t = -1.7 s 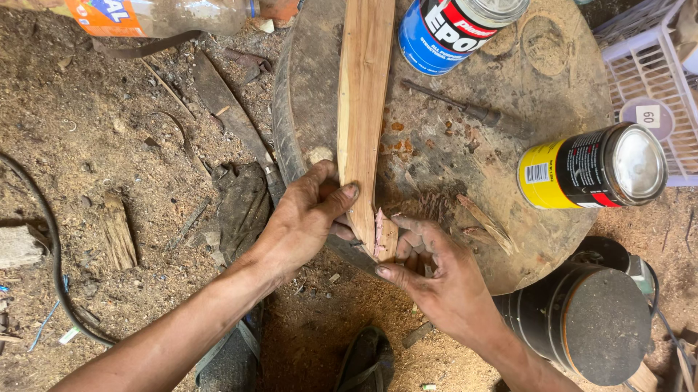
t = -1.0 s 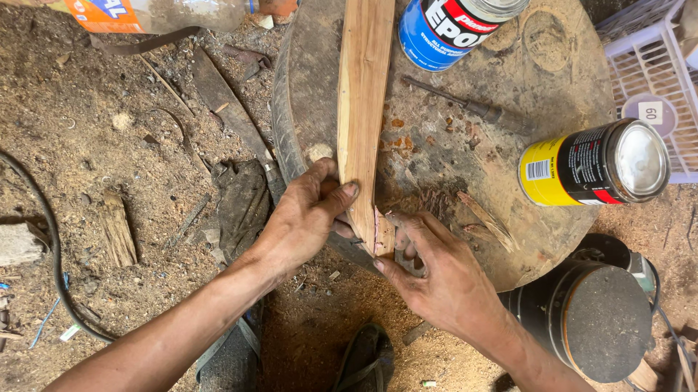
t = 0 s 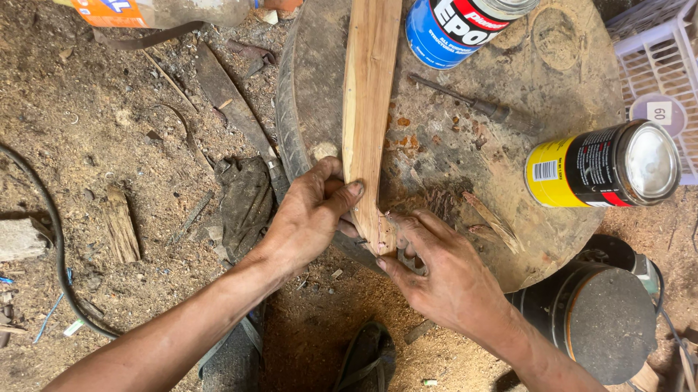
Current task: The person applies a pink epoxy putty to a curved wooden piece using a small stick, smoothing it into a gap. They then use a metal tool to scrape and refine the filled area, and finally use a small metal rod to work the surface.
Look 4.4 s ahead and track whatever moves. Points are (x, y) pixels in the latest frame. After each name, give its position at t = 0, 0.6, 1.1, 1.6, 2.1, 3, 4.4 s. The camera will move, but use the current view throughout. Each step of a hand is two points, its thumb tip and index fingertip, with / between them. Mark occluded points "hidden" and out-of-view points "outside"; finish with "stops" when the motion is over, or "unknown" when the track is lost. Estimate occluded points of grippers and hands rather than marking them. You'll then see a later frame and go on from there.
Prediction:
curved wooden piece: (368, 96) (367, 95) (373, 98) (367, 90) (363, 95) (373, 108) (555, 234)
left hand: (359, 188)/(362, 182) (357, 189)/(361, 184) (366, 168)/(368, 174) (360, 182)/(360, 181) (353, 193)/(358, 180) (364, 226)/(363, 184) outside
right hand: (381, 271)/(387, 221) (384, 266)/(387, 223) (443, 243)/(435, 219) (403, 239)/(403, 219) (439, 196)/(427, 205) (394, 240)/(396, 241) outside

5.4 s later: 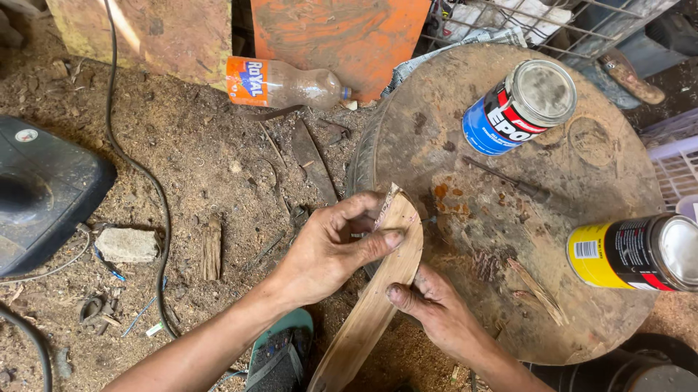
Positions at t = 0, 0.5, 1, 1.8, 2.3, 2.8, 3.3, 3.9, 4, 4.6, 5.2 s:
curved wooden piece: (376, 305) (380, 301) (384, 291) (383, 286) (328, 266) (272, 246) (253, 189) (236, 162) (280, 207) (295, 216) (315, 239)
long metal tool with dark handle: (521, 186) (521, 186) (521, 186) (521, 186) (521, 186) (521, 186) (521, 186) (521, 186) (521, 186) (526, 225) (467, 245)
left hand: (395, 241)/(396, 218) (397, 240)/(388, 236) (387, 223)/(401, 196) (401, 219)/(403, 203) (447, 200)/(448, 188) (312, 136)/(316, 125) (190, 117)/(204, 106) (194, 115)/(209, 103) (247, 117)/(264, 103) (268, 120)/(304, 105) (349, 184)/(325, 101)
right hand: (391, 294)/(386, 263) (385, 300)/(384, 273) (393, 284)/(384, 266) (389, 275)/(381, 258) (595, 363)/(588, 328) outside outside (475, 282)/(470, 268) (528, 229)/(547, 198) (529, 247)/(542, 233) (498, 299)/(501, 266)

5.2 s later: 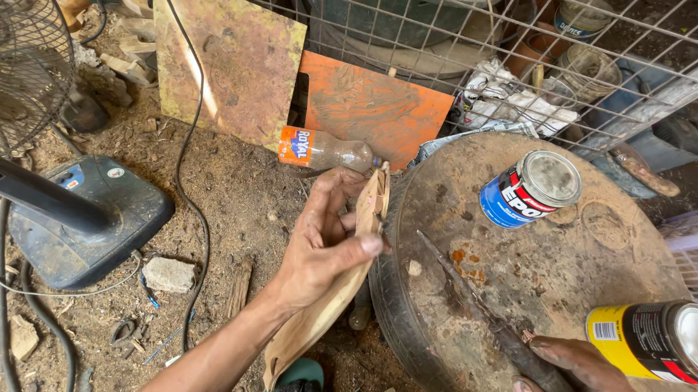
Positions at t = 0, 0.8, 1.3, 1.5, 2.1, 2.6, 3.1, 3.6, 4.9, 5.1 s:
curved wooden piece: (344, 285) (381, 242) (391, 243) (393, 244) (400, 255) (406, 260) (386, 302) (383, 301) (399, 272) (402, 271)
long metal tool with dark handle: (491, 322) (487, 316) (504, 318) (505, 321) (516, 330) (520, 338) (525, 343) (522, 341) stops
left hand: (378, 240)/(364, 172) (402, 259)/(389, 206) (414, 264)/(398, 215) (416, 265)/(397, 221) (425, 275)/(398, 242) (427, 277)/(401, 248) (393, 241)/(409, 220) (401, 244)/(413, 224) (430, 286)/(399, 233) (428, 278)/(401, 242)
right hand: (523, 384)/(525, 346) (539, 377)/(547, 351) (559, 386)/(570, 372) (574, 387)/(584, 376) (592, 384)/(582, 379) (592, 381)/(587, 377) outside/(591, 378) outside/(600, 373) (597, 390)/(586, 373) outside/(584, 373)

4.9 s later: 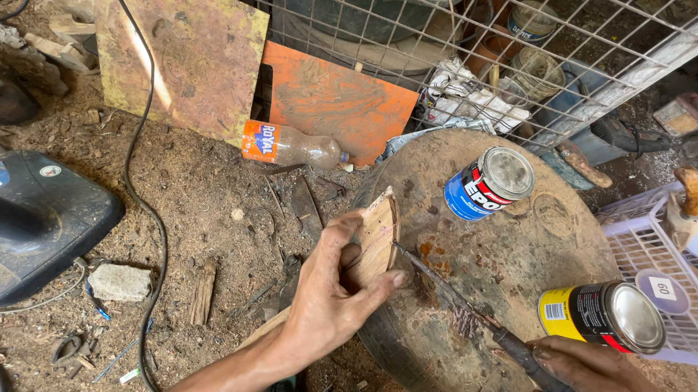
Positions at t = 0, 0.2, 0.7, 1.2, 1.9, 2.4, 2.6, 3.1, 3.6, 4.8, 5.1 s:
curved wooden piece: (369, 267) (371, 266) (365, 297) (367, 298) (368, 301) (366, 300) (367, 300) (370, 303) (371, 304) (386, 278) (389, 260)
long metal tool with dark handle: (483, 319) (485, 320) (494, 323) (498, 328) (491, 331) (488, 334) (491, 334) (492, 338) (490, 338) (485, 346) (486, 344)
left hand: (400, 279)/(367, 227) (397, 271)/(370, 237) (374, 260)/(371, 237) (373, 259)/(366, 255) (375, 264)/(367, 258) (373, 265)/(367, 254) (373, 265)/(369, 255) (377, 268)/(371, 257) (376, 270)/(369, 260) (398, 300)/(388, 233) (399, 281)/(388, 240)
right hand: (553, 363)/(543, 348) (551, 366)/(542, 348) (581, 376)/(563, 349) (548, 372)/(567, 351) (525, 377)/outside (549, 389)/(563, 379) (551, 381)/(545, 352) outside/(554, 368) outside/(546, 360) (520, 378)/(530, 380) (520, 380)/(535, 377)

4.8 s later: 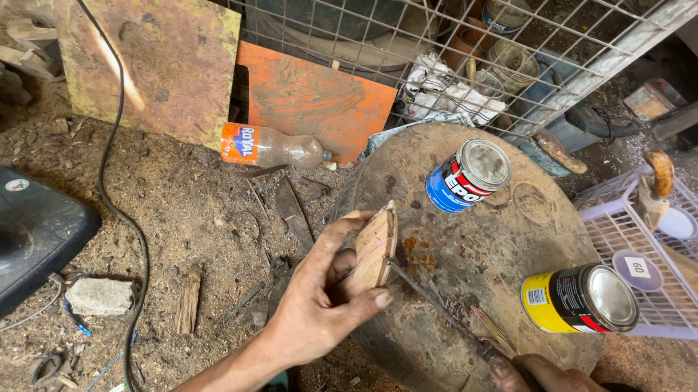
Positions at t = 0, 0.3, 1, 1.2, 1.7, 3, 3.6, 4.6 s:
curved wooden piece: (365, 274) (367, 256) (349, 303) (349, 304) (349, 302) (384, 275) (398, 292) (394, 302)
long metal tool with dark handle: (469, 334) (470, 332) (471, 333) (471, 336) (470, 329) (495, 283) stops
left hand: (379, 295)/(366, 229) (378, 277)/(365, 236) (365, 247)/(374, 236) (364, 249)/(374, 237) (365, 246)/(371, 236) (398, 216)/(379, 183) (364, 227)/(348, 159) (345, 258)/(345, 185)
right hand: (503, 362)/(513, 364) (504, 364)/(518, 360) (511, 362)/(531, 349) (513, 366)/(516, 355) (513, 370)/(516, 357) (381, 326)/(389, 265) (391, 344)/(394, 294) (395, 348)/(397, 305)

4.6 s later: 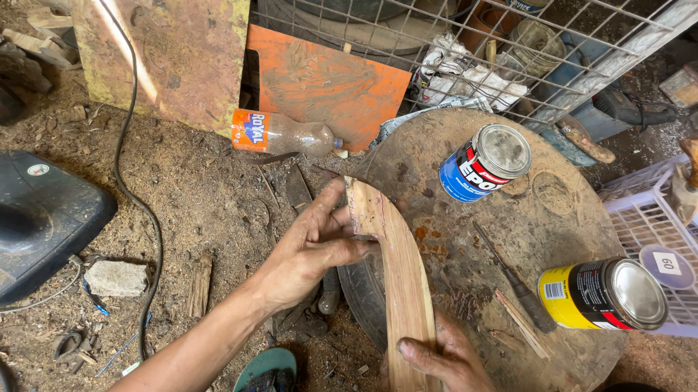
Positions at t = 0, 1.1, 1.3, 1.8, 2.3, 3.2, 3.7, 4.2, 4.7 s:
curved wooden piece: (408, 296) (404, 309) (401, 308) (385, 296) (390, 301) (387, 309) (387, 314) stops
left hand: (359, 250)/(361, 176) (369, 248)/(357, 190) (368, 247)/(359, 180) (387, 264)/(386, 224) (396, 267)/(400, 231) (394, 272)/(399, 237) (395, 273)/(405, 242) (397, 278)/(404, 246) (398, 281)/(410, 250)
right hand: (406, 343)/(410, 300) (401, 340)/(409, 301) (393, 346)/(406, 297) (388, 335)/(385, 292) (433, 280)/(447, 234) (413, 267)/(416, 232) (413, 281)/(405, 251) (422, 291)/(414, 256) (433, 259)/(432, 220)

